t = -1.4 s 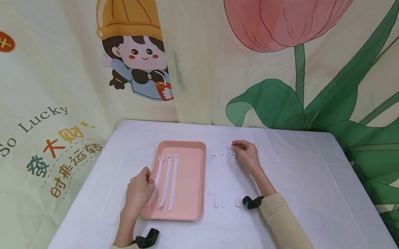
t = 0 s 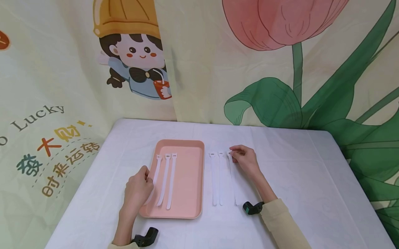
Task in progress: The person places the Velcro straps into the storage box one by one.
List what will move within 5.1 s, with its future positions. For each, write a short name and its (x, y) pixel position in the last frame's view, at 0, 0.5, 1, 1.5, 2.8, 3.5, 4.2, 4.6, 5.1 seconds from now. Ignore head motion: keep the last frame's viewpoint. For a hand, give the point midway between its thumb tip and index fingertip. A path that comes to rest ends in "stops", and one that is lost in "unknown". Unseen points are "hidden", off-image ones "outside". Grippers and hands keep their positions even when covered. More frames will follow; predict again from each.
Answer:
white Velcro strap: (234, 178) (233, 178) (233, 176) (226, 173) (193, 173) (184, 174) (180, 177) (178, 180) (178, 182)
right hand: (220, 150) (220, 148) (220, 145) (215, 141) (186, 141) (178, 143) (174, 147) (172, 151) (172, 155)

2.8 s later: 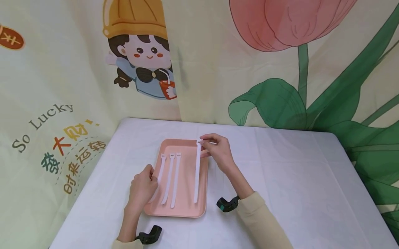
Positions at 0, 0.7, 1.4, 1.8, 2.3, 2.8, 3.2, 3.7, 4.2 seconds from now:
white Velcro strap: (198, 172) (189, 172) (185, 176) (183, 178) stops
right hand: (191, 140) (183, 143) (179, 147) (177, 150) (177, 154) (179, 151) (183, 148) (199, 143) (213, 142)

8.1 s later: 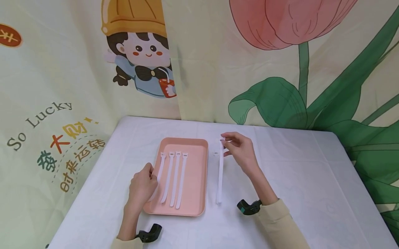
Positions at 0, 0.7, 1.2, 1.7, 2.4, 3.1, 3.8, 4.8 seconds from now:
white Velcro strap: (221, 170) (204, 169) (194, 169) (191, 171) (187, 178) stops
right hand: (211, 138) (195, 136) (185, 139) (182, 142) (181, 150) (180, 151) (193, 140) (206, 144)

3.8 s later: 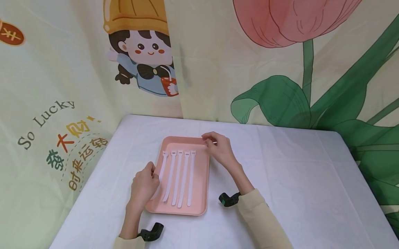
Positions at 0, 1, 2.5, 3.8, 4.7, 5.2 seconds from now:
white Velcro strap: (220, 176) (220, 176) (219, 176) (213, 174) (199, 171) (201, 174)
right hand: (195, 138) (208, 142) (208, 149) (203, 142) (189, 141) (189, 146)

